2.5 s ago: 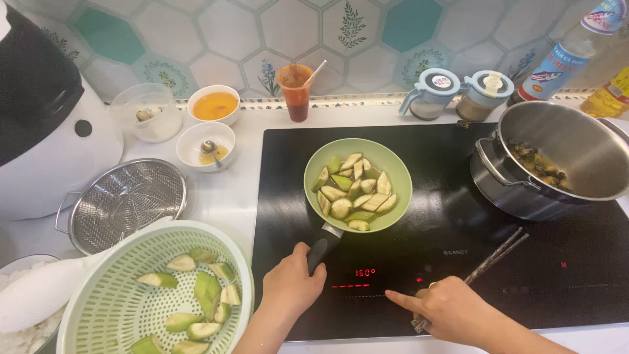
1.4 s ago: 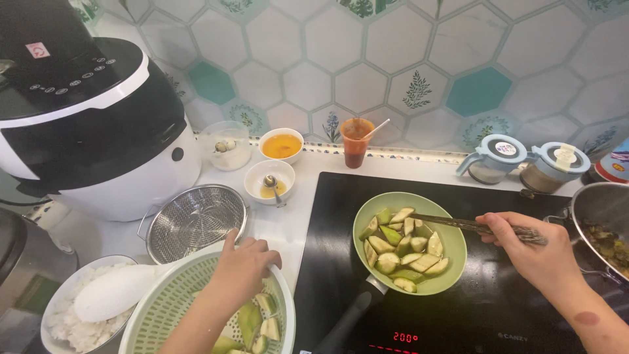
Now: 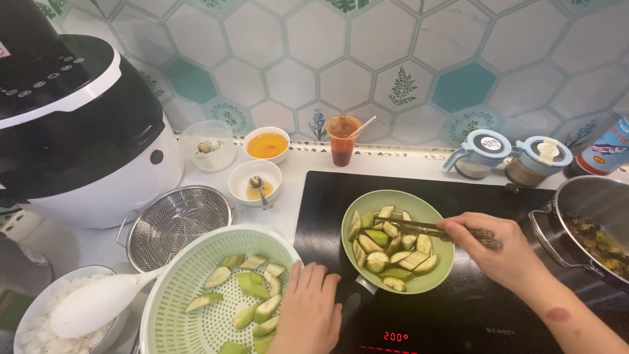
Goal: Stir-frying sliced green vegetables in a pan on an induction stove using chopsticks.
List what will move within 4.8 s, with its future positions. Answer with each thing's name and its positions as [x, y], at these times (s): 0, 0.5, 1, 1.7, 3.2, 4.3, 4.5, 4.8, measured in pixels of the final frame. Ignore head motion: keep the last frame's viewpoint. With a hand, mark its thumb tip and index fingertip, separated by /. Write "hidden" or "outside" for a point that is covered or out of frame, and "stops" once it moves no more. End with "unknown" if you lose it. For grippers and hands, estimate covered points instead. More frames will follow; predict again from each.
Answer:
pair of dark chopsticks: [438, 231] [437, 239] [431, 226] [460, 228] [457, 235] [470, 231] [441, 250] [460, 207]
left hand: [339, 310]/[336, 278] [352, 332]/[340, 282] [347, 319]/[334, 288] [345, 320]/[336, 286] [352, 321]/[340, 283] stops
right hand: [453, 228]/[446, 221] [452, 238]/[441, 233] [443, 226]/[436, 219] [469, 227]/[461, 221] [472, 225]/[465, 228] [483, 218]/[478, 220] [450, 246]/[449, 243] [474, 196]/[470, 202]

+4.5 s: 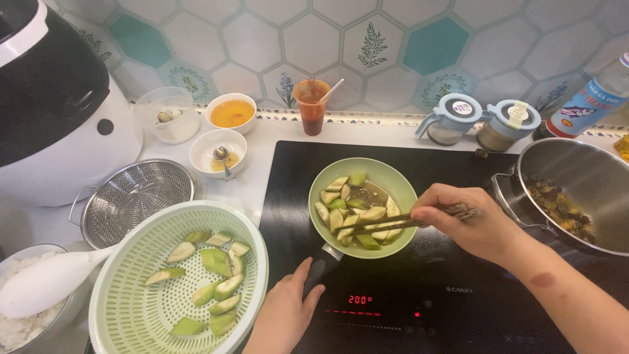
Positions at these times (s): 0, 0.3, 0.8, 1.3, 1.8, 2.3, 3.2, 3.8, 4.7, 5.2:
pair of dark chopsticks: [408, 221] [429, 177] [405, 200] [432, 175] [390, 212] [429, 198] [436, 206] [426, 177] [442, 172] [401, 220]
right hand: [416, 217]/[416, 214] [443, 164]/[439, 171] [419, 179]/[414, 189] [440, 160]/[437, 165] [398, 201]/[393, 204] [433, 180]/[434, 187] [441, 182]/[442, 194] [443, 164]/[437, 170] [448, 156]/[441, 163] [413, 203]/[409, 210]

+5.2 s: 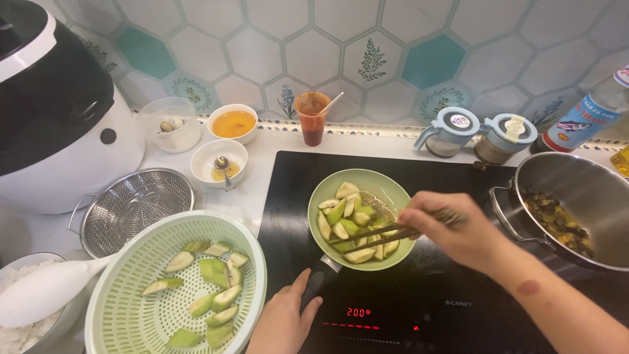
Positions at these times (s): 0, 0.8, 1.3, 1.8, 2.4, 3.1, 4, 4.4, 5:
pair of dark chopsticks: [398, 230] [403, 212] [424, 197] [405, 220] [435, 214] [400, 200] [401, 198] [399, 214] [411, 212]
right hand: [410, 213]/[406, 221] [415, 195]/[410, 202] [434, 183]/[437, 189] [414, 220]/[411, 222] [448, 192]/[441, 203] [415, 190]/[413, 192] [411, 191]/[410, 192] [412, 206]/[406, 209] [411, 217]/[407, 212]

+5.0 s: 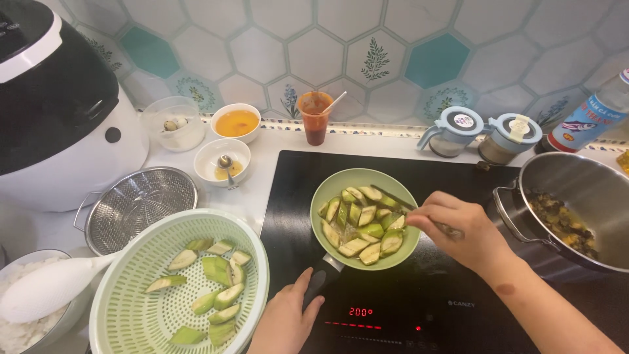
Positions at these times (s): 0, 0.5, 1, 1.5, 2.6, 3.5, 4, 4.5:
pair of dark chopsticks: [415, 211] [449, 191] [409, 206] [403, 213] [434, 229] [452, 243] [442, 244] [463, 236]
right hand: [415, 216]/[411, 211] [480, 169]/[461, 183] [422, 202]/[417, 201] [407, 215]/[404, 212] [445, 231]/[439, 222] [461, 241]/[454, 233] [447, 254]/[446, 239] [473, 225]/[467, 222]

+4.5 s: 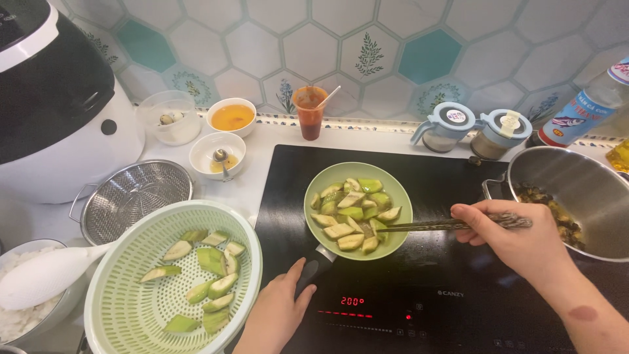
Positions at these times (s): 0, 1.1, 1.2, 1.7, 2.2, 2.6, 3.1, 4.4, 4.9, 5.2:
pair of dark chopsticks: [452, 225] [441, 230] [428, 238] [400, 246] [407, 216] [411, 221] [391, 231] [385, 212] [388, 196] [403, 193]
right hand: [462, 215]/[456, 212] [452, 219]/[445, 219] [443, 228]/[436, 227] [410, 263]/[401, 249] [444, 196]/[424, 209] [438, 205]/[420, 215] [399, 238]/[393, 230] [394, 207]/[387, 206] [401, 190]/[391, 189] [414, 193]/[404, 186]

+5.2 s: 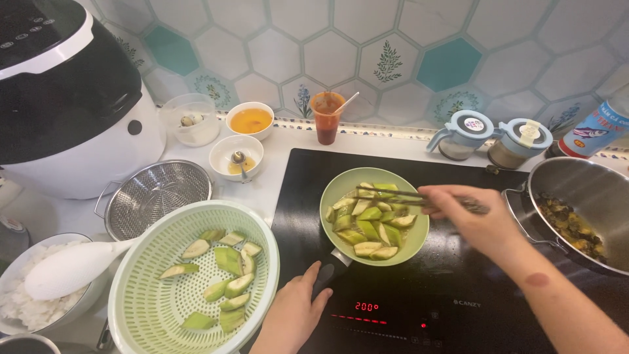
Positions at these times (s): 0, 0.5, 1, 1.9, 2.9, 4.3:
pair of dark chopsticks: [421, 200] [442, 200] [422, 209] [414, 223] [432, 233] [434, 241]
left hand: [327, 293]/[316, 259] [326, 292]/[314, 261] [326, 291]/[314, 260] [333, 291]/[317, 275] [331, 289]/[316, 267] [328, 289]/[314, 262]
right hand: [432, 200]/[422, 193] [452, 202]/[441, 196] [436, 207]/[429, 198] [430, 218]/[420, 208] [451, 222]/[438, 220] [450, 233]/[445, 237]

